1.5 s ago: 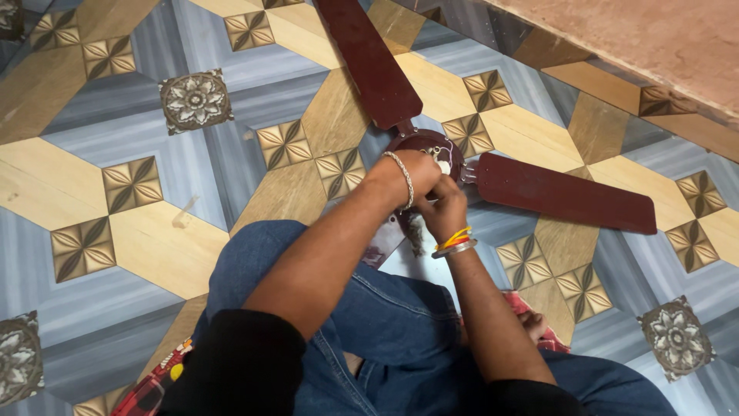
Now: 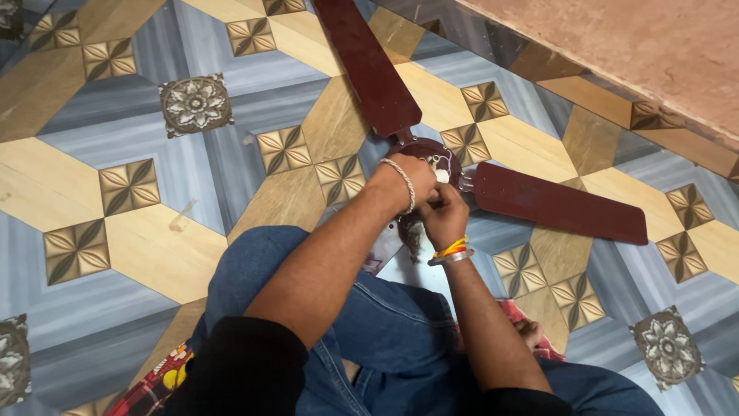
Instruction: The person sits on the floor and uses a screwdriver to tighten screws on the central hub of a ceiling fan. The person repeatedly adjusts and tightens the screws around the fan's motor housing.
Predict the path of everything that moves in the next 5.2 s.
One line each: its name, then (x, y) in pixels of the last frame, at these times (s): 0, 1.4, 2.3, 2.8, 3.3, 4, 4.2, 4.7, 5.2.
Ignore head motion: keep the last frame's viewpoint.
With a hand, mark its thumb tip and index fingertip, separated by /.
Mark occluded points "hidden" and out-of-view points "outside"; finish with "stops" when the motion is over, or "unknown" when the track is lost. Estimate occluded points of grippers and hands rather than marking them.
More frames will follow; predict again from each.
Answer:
left hand: (429, 195)/(419, 189) (432, 195)/(418, 190) (424, 197)/(425, 173) (424, 195)/(422, 190) (423, 200)/(418, 193) (425, 193)/(429, 186) (429, 187)/(411, 187) (423, 191)/(428, 189) (428, 196)/(411, 184)

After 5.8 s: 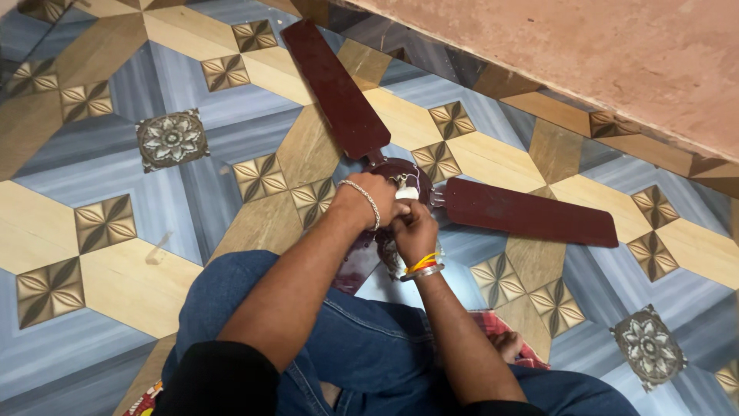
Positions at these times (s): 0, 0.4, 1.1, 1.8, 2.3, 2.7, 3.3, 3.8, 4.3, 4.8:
yellow-handled screwdriver: hidden hidden hidden hidden hidden (406, 211) (431, 199) (422, 202) (423, 203) (434, 203)
left hand: (401, 210)/(380, 202) (401, 194)/(395, 184) (394, 205)/(385, 207) (398, 211)/(394, 208) (392, 210)/(388, 206) (405, 191)/(384, 201) (379, 228)/(382, 230) (385, 232)/(385, 233) (368, 210)/(368, 211) (335, 204)/(335, 203)
right hand: (396, 217)/(398, 203) (383, 221)/(394, 212) (390, 219)/(396, 207) (392, 219)/(398, 212) (394, 217)/(400, 200) (397, 214)/(405, 204) (431, 202)/(440, 196) (421, 205)/(430, 197) (421, 206)/(434, 197) (431, 203)/(446, 182)

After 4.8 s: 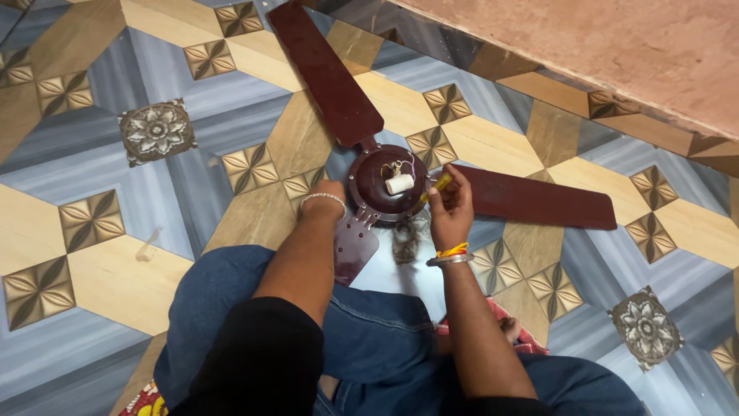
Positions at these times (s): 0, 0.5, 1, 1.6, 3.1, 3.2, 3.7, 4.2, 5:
yellow-handled screwdriver: (434, 190) (427, 191) (419, 193) (386, 185) (377, 188) (377, 190) (384, 198) stops
left hand: (332, 192)/(332, 191) (330, 192)/(330, 190) (336, 182)/(326, 176) (361, 191)/(361, 189) (370, 194)/(371, 186) (372, 194)/(370, 178) (372, 190)/(377, 188) (384, 184)/(365, 187) (384, 193)/(371, 187)
right hand: (432, 189)/(447, 167) (423, 193)/(439, 171) (416, 193)/(432, 176) (384, 189)/(390, 168) (376, 194)/(382, 171) (374, 197)/(380, 174) (376, 202)/(382, 194) (374, 205)/(380, 189) (374, 206)/(378, 196)

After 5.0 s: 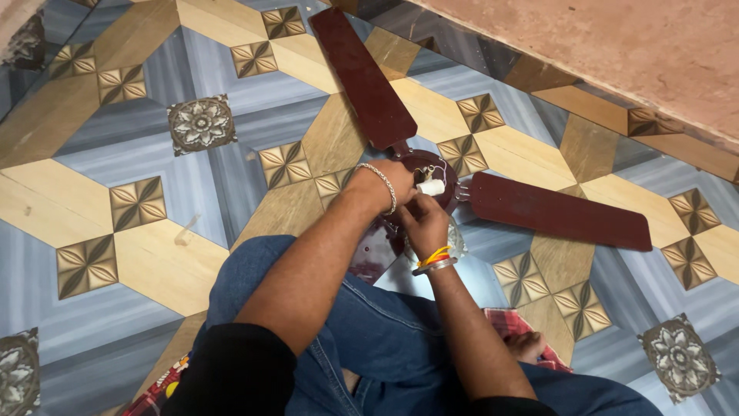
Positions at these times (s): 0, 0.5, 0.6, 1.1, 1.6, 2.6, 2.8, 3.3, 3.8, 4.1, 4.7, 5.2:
yellow-handled screwdriver: (408, 202) (408, 201) (408, 201) (411, 204) (409, 203) (414, 203) (414, 203) (408, 194) (412, 199) (411, 193) (419, 194) (437, 194)
left hand: (412, 196)/(399, 189) (405, 189)/(400, 184) (411, 193)/(399, 183) (416, 200)/(405, 184) (411, 202)/(399, 188) (409, 206)/(404, 185) (409, 203)/(405, 193) (409, 185)/(404, 178) (411, 197)/(406, 185) (406, 203)/(407, 188) (399, 177)/(395, 173) (390, 198)/(395, 200)
right hand: (401, 207)/(406, 199) (401, 206)/(406, 195) (401, 206)/(407, 199) (402, 208)/(407, 193) (405, 207)/(408, 192) (402, 204)/(406, 192) (400, 205)/(406, 194) (402, 203)/(411, 187) (403, 205)/(407, 192) (404, 204)/(410, 189) (412, 198)/(416, 188) (438, 193)/(441, 185)

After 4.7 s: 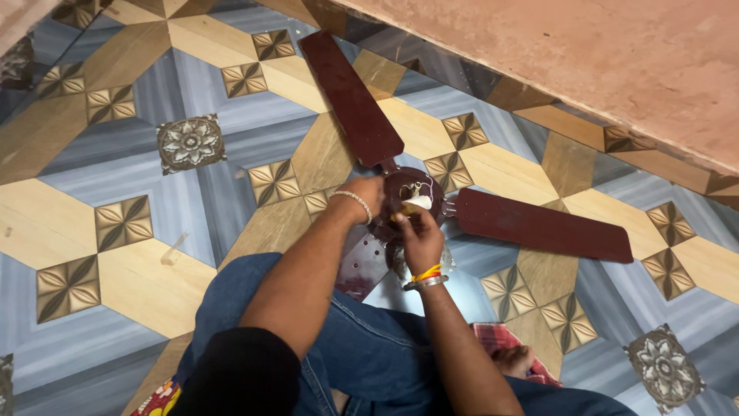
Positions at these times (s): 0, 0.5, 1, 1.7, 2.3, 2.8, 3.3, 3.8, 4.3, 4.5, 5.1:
yellow-handled screwdriver: (405, 213) (423, 212) (427, 213) (462, 228) (444, 226) (437, 219) (433, 214) (437, 219) (446, 220) stops
left hand: (385, 196)/(382, 192) (377, 216)/(382, 217) (374, 215)/(376, 216) (352, 217)/(353, 213) (412, 234)/(420, 229) (410, 233)/(420, 228) (429, 223)/(436, 207) (429, 224)/(446, 210) (434, 223)/(439, 216) (437, 227)/(442, 218) (445, 231)/(431, 223)
right hand: (399, 216)/(402, 206) (424, 211)/(427, 203) (422, 213)/(426, 205) (460, 226)/(476, 213) (440, 229)/(452, 215) (432, 223)/(441, 208) (427, 219)/(430, 205) (431, 226)/(452, 217) (434, 226)/(450, 211) (435, 229)/(446, 217) (436, 223)/(448, 203)

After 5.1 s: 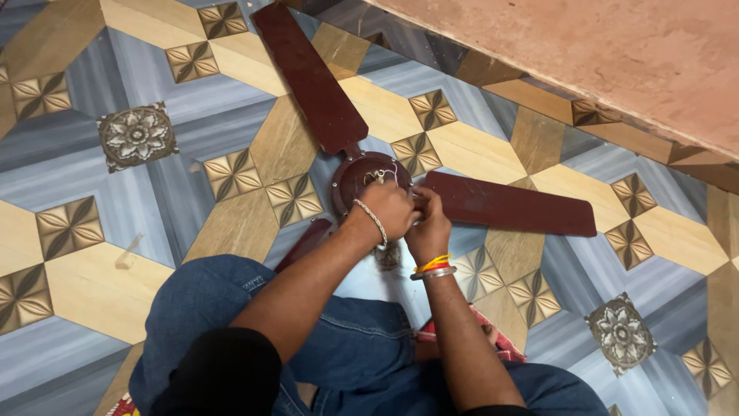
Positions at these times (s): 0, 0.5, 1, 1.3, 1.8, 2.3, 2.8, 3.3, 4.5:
yellow-handled screwdriver: (416, 207) (403, 209) (402, 206) (406, 208) (407, 206) (406, 206) (403, 206) (406, 205) (431, 198)
left hand: (418, 217)/(403, 209) (339, 184)/(331, 171) (353, 216)/(361, 167) (352, 228)/(365, 168) (353, 228)/(362, 170) (353, 212)/(363, 168) (341, 200)/(361, 167) (344, 186)/(347, 181) (387, 213)/(387, 212)
right hand: (408, 209)/(420, 189) (401, 213)/(402, 195) (406, 204)/(409, 189) (397, 211)/(404, 200) (396, 210)/(406, 202) (396, 210)/(401, 198) (393, 211)/(400, 200) (418, 198)/(413, 185) (447, 190)/(451, 179)

